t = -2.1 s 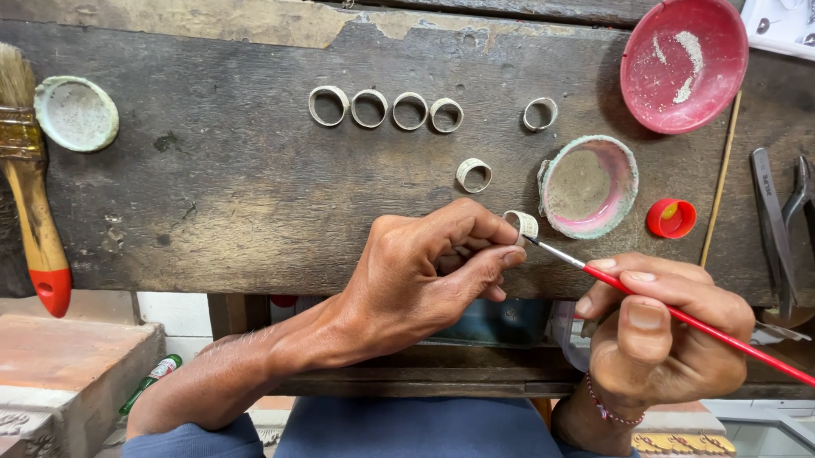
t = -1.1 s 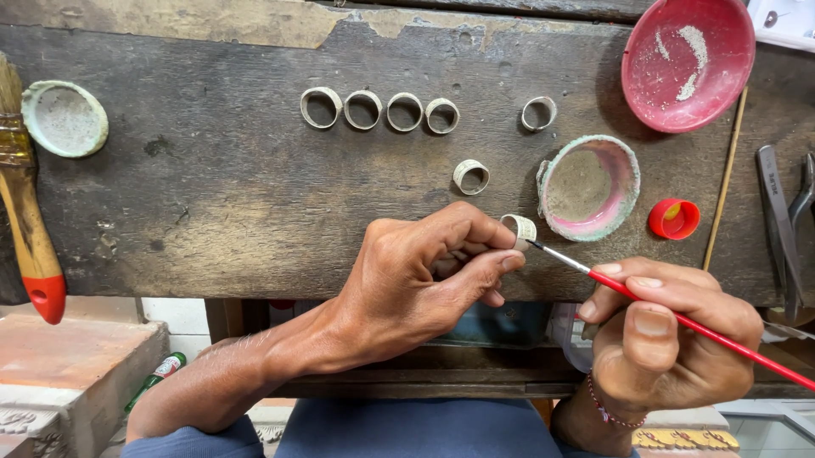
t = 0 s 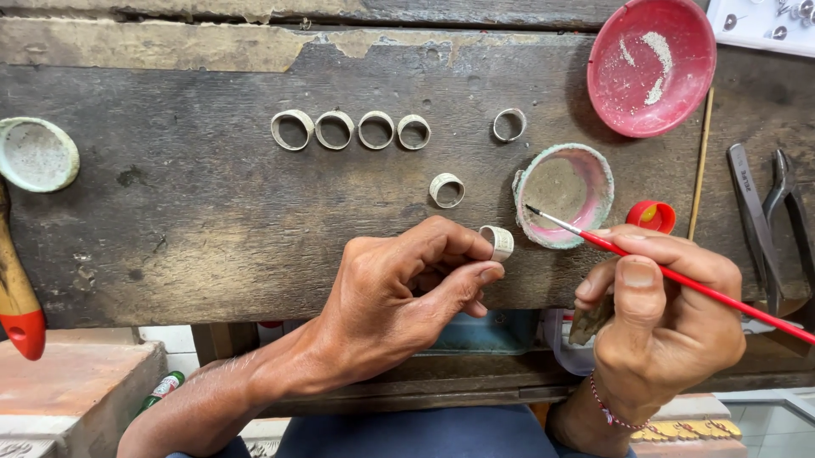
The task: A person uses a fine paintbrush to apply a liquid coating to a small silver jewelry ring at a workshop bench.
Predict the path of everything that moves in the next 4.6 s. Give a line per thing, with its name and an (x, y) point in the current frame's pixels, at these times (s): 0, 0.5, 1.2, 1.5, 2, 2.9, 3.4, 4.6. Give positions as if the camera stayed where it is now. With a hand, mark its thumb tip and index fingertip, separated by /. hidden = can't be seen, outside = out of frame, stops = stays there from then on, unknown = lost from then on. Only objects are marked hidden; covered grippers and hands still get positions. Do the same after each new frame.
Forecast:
fine red-handled paintbrush: (679, 277) (685, 287) (666, 330) (663, 328) (663, 328) (687, 282) (675, 273) (685, 328)
right hand: (638, 256)/(634, 248) (669, 276)/(655, 271) (627, 312)/(631, 302) (621, 310)/(625, 299) (629, 312)/(630, 301) (667, 264)/(658, 256) (652, 255)/(648, 248) (667, 315)/(662, 305)

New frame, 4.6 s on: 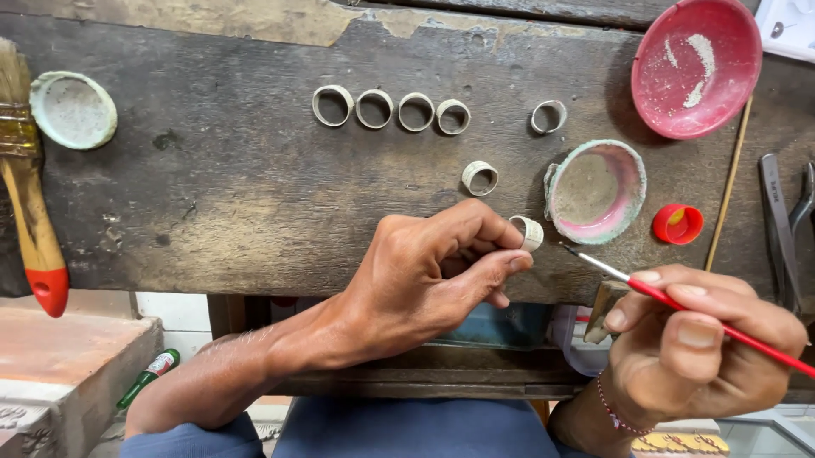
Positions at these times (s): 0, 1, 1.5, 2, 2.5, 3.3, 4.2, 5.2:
fine red-handled paintbrush: (716, 326) (691, 323) (691, 324) (693, 325) (692, 322) (693, 324) (702, 324) (701, 268)
right hand: (700, 311)/(691, 303) (663, 306)/(662, 297) (660, 306)/(660, 297) (666, 309)/(663, 296) (664, 308)/(662, 295) (667, 310)/(664, 297) (676, 308)/(672, 296) (673, 248)/(671, 240)

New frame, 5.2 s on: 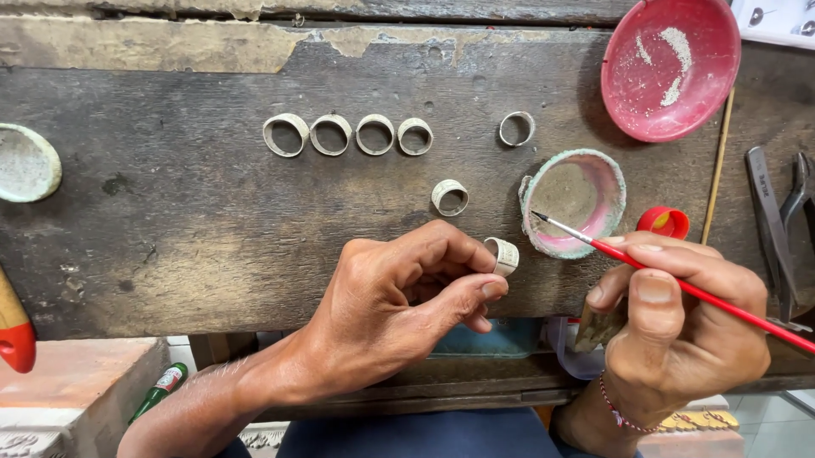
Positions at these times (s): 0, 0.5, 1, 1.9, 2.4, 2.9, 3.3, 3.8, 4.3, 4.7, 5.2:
fine red-handled paintbrush: (683, 285) (701, 296) (679, 342) (676, 338) (676, 338) (680, 336) (698, 292) (681, 282) (694, 294) (705, 333) (681, 341)
right hand: (652, 266)/(650, 254) (689, 292)/(677, 281) (647, 327)/(646, 311) (644, 322)/(643, 307) (644, 323)/(643, 306) (652, 321)/(649, 309) (674, 273)/(662, 259) (653, 263)/(651, 253) (675, 284)/(663, 267) (679, 320)/(670, 303) (651, 325)/(649, 311)

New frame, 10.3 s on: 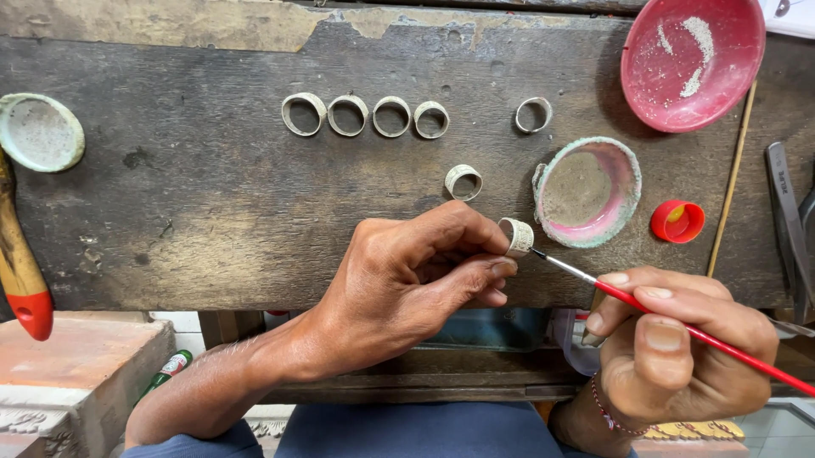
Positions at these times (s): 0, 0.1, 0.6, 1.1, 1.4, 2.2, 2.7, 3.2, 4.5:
fine red-handled paintbrush: (690, 331) (689, 330) (690, 332) (690, 331) (691, 334) (692, 336) (700, 338) (702, 340) (711, 340)
left hand: (510, 272)/(496, 266) (511, 271)/(497, 266) (511, 272)/(498, 267) (513, 273)/(499, 268) (512, 273)/(499, 268) (510, 274)/(500, 269) (513, 275)/(502, 270) (512, 275)/(500, 267) (504, 297)/(490, 271)
right hand: (662, 313)/(659, 302) (666, 316)/(660, 303) (662, 317)/(660, 305) (667, 318)/(664, 306) (666, 319)/(664, 306) (664, 320)/(662, 307) (676, 322)/(670, 307) (674, 323)/(668, 308) (693, 326)/(693, 307)

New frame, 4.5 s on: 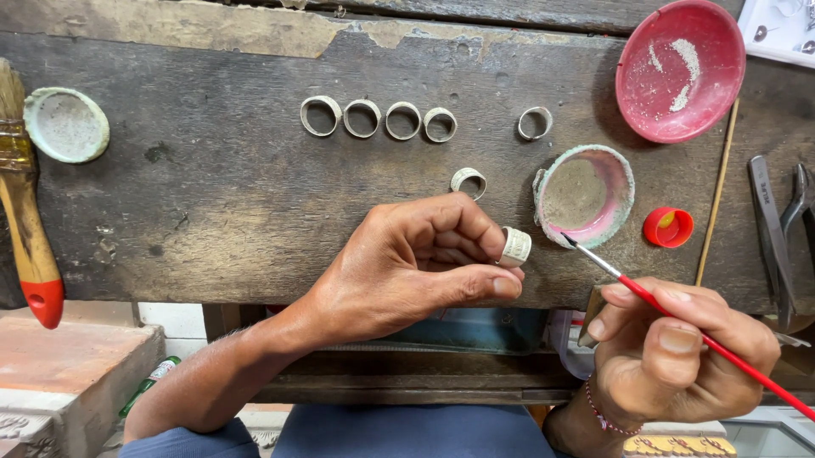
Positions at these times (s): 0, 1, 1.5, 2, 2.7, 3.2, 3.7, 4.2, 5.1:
patterned silver ring: (514, 247) (504, 234) (502, 233) (502, 238) (512, 248) stops
fine red-handled paintbrush: (700, 335) (704, 338) (702, 338) (695, 333) (673, 338) (669, 341) (669, 340) (691, 316) (679, 296)
left hand: (508, 289)/(494, 265) (499, 269)/(491, 256) (485, 250)/(498, 238) (490, 253)/(496, 246) (494, 259)/(504, 245) (490, 260)/(504, 243) (491, 260)/(505, 243) (492, 259)/(505, 244) (499, 261)/(509, 239)
right hand: (684, 321)/(683, 304) (697, 322)/(688, 308) (696, 319)/(690, 307) (678, 318)/(681, 305) (655, 320)/(642, 300) (654, 334)/(640, 307) (655, 326)/(631, 305) (671, 299)/(670, 283) (648, 272)/(645, 260)

